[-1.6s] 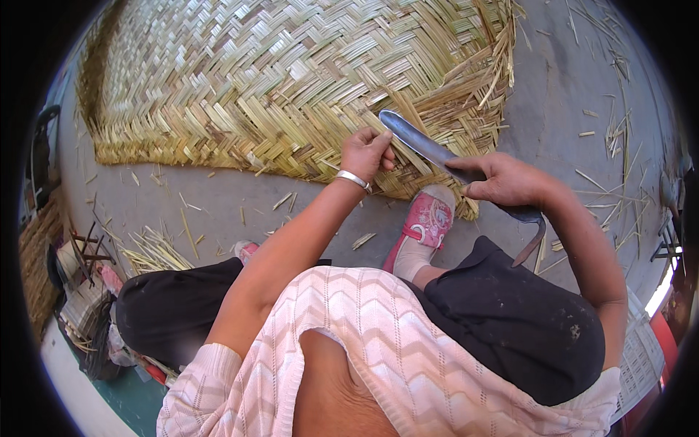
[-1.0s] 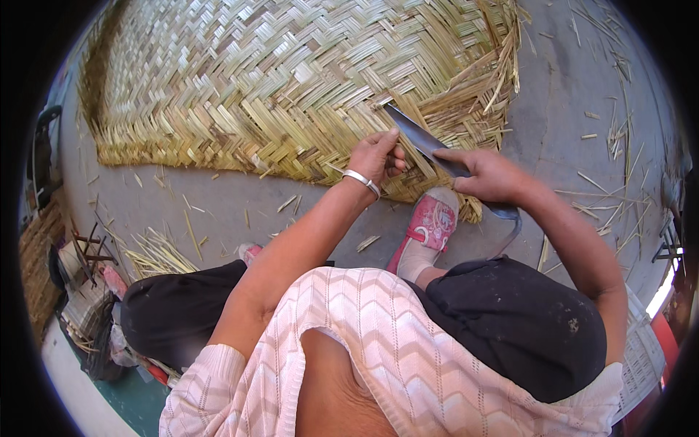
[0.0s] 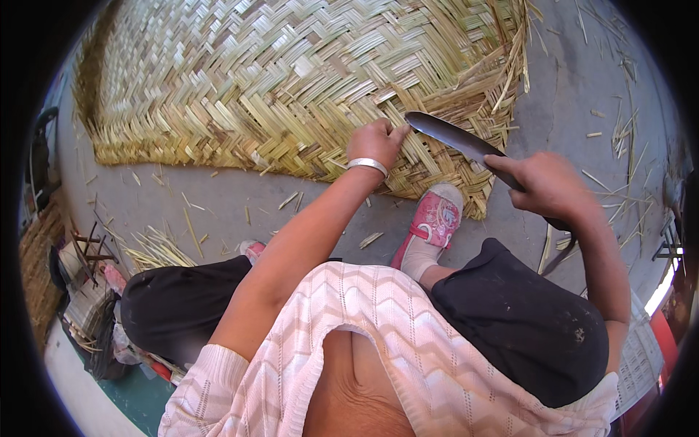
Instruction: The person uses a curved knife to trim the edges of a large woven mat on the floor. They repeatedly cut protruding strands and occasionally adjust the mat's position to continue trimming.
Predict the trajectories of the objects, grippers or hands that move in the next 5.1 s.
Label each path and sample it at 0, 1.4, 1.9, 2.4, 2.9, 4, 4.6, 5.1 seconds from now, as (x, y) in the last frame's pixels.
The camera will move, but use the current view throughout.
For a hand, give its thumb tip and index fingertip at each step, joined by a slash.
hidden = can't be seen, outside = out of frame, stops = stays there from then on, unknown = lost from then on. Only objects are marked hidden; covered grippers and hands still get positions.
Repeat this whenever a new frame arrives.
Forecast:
long curved knife: (478, 152) (478, 158) (469, 154) (474, 128) (470, 152) (456, 160) (452, 149) (451, 147)
left hand: (406, 128)/(387, 140) (428, 137)/(424, 139) (429, 139)/(428, 140) (430, 140)/(428, 141) (437, 148)/(437, 148) (428, 136)/(428, 136) (422, 129)/(421, 135) (426, 124)/(421, 135)
right hand: (520, 197)/(493, 161) (498, 185)/(472, 154) (497, 191)/(471, 158) (521, 175)/(489, 135) (506, 188)/(484, 159) (473, 194)/(464, 163) (465, 181)/(455, 148) (462, 176)/(451, 142)

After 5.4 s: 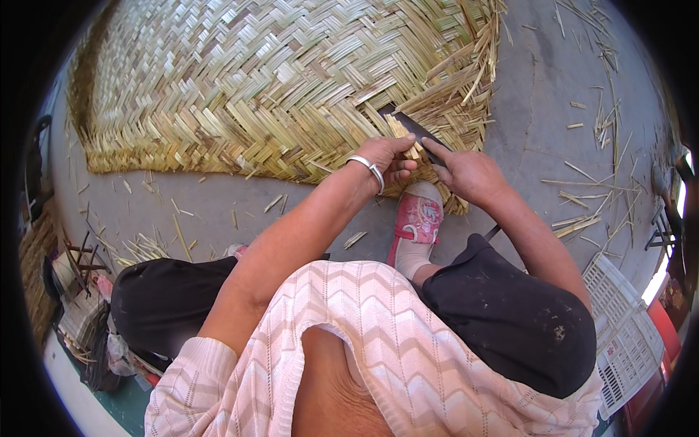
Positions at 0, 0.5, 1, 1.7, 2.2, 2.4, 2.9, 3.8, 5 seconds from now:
long curved knife: (424, 140) (425, 140) (446, 142) (413, 145) (358, 109) (286, 124) (248, 92) (213, 62) outside
left hand: (407, 132)/(405, 143) (412, 140)/(387, 154) (411, 139)/(384, 144) (370, 141)/(355, 153) (374, 175)/(369, 166) (376, 178)/(371, 171) (379, 176)/(372, 171) (385, 176)/(380, 168) (493, 112)/(492, 75)
right hand: (441, 172)/(428, 139) (441, 171)/(427, 138) (479, 177)/(459, 148) (439, 185)/(422, 151) (401, 158)/(376, 121) (336, 138)/(291, 118) (289, 94)/(246, 88) (270, 78)/(227, 54) outside

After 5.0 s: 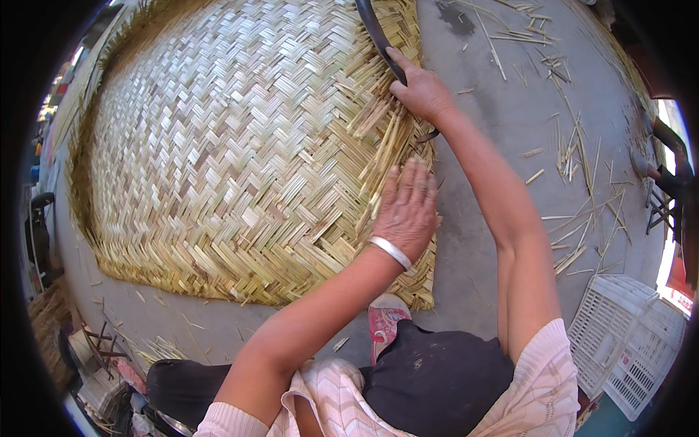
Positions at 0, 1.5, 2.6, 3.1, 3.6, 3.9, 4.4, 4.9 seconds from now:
long curved knife: (382, 44) (353, 73) (369, 86) (374, 87) (376, 87) (372, 80) (286, 8) outside
left hand: (435, 214)/(428, 176) (383, 224)/(391, 198) (239, 99)/(222, 90) unknown
right hand: (394, 83)/(391, 50) (376, 108)/(365, 79) (390, 119)/(379, 90) (393, 121)/(385, 93) (393, 120)/(385, 93) (390, 116)/(382, 87) (330, 13)/outside (392, 8)/outside

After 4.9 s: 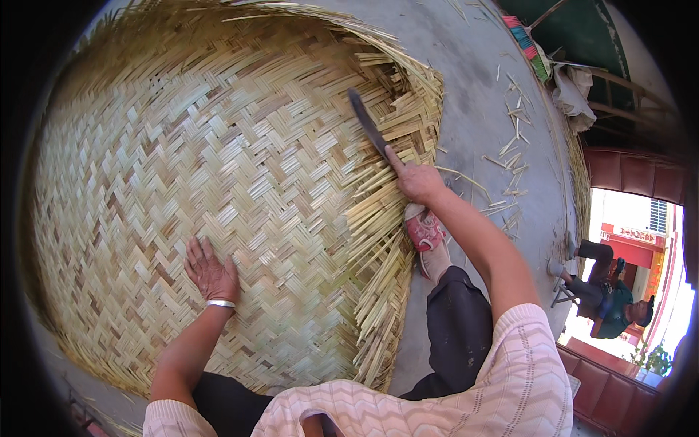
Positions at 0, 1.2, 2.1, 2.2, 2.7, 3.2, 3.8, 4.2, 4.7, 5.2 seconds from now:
long curved knife: (377, 139) (168, 211) (161, 204) (160, 201) (151, 232) (169, 325) (201, 308) (278, 349) (404, 355) (377, 349)
left hand: (227, 257)/(203, 237) (284, 280)/(243, 282) (282, 278)/(245, 280) (281, 279)/(245, 281) (277, 276)/(240, 277) (270, 275)/(236, 273) (295, 371)/(278, 376) (344, 397)/(341, 397) (341, 373)/(338, 372) (344, 364)/(343, 363)
right hand: (405, 177)/(389, 145) (200, 192)/(173, 194) (199, 186)/(171, 187) (199, 187)/(171, 186) (181, 212)/(158, 222) (182, 286)/(172, 301) (213, 283)/(198, 298) (303, 316)/(275, 334) (430, 329)/(405, 341) (400, 327)/(377, 339)

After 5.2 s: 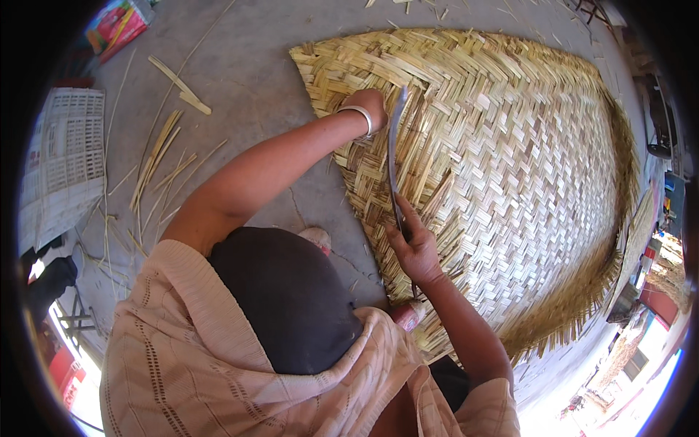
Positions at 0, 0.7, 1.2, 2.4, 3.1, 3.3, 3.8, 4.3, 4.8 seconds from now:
long curved knife: (392, 180) (404, 164) (406, 163) (414, 179) (423, 144) (417, 144) (418, 145) (416, 146) (435, 158)
left hand: (381, 119)/(376, 116) (394, 117)/(389, 114) (398, 115)/(392, 106) (421, 76)/(424, 61) (395, 88)/(391, 85) (392, 94)/(389, 91) (389, 92)/(387, 91) (395, 112)/(390, 110) (361, 126)/(366, 120)
right hand: (390, 228)/(401, 196) (386, 212)/(406, 182) (387, 210)/(408, 183) (439, 230)/(431, 196) (433, 177)/(437, 155) (428, 177)/(433, 156) (428, 176)/(432, 155) (426, 173)/(429, 154) (446, 194)/(450, 168)

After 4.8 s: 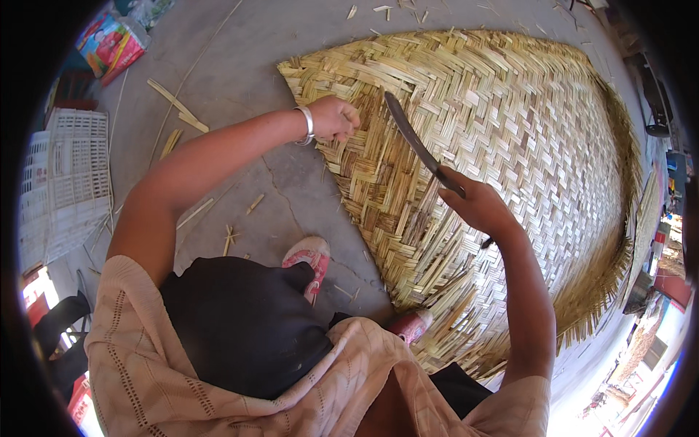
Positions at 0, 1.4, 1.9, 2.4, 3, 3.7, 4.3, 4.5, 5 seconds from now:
long curved knife: (426, 157) (397, 160) (390, 163) stops
left hand: (352, 134)/(357, 128) (389, 112)/(379, 118) (390, 111)/(379, 119) (386, 117)/(378, 123) (377, 122)/(365, 116) (389, 125)/(379, 122) (399, 100)/(391, 109) (392, 117)/(386, 126) (393, 111)/(381, 121)
right hand: (440, 191)/(443, 167) (406, 192)/(405, 181) (386, 194)/(395, 175) (381, 194)/(392, 171) (384, 198)/(393, 172) stops

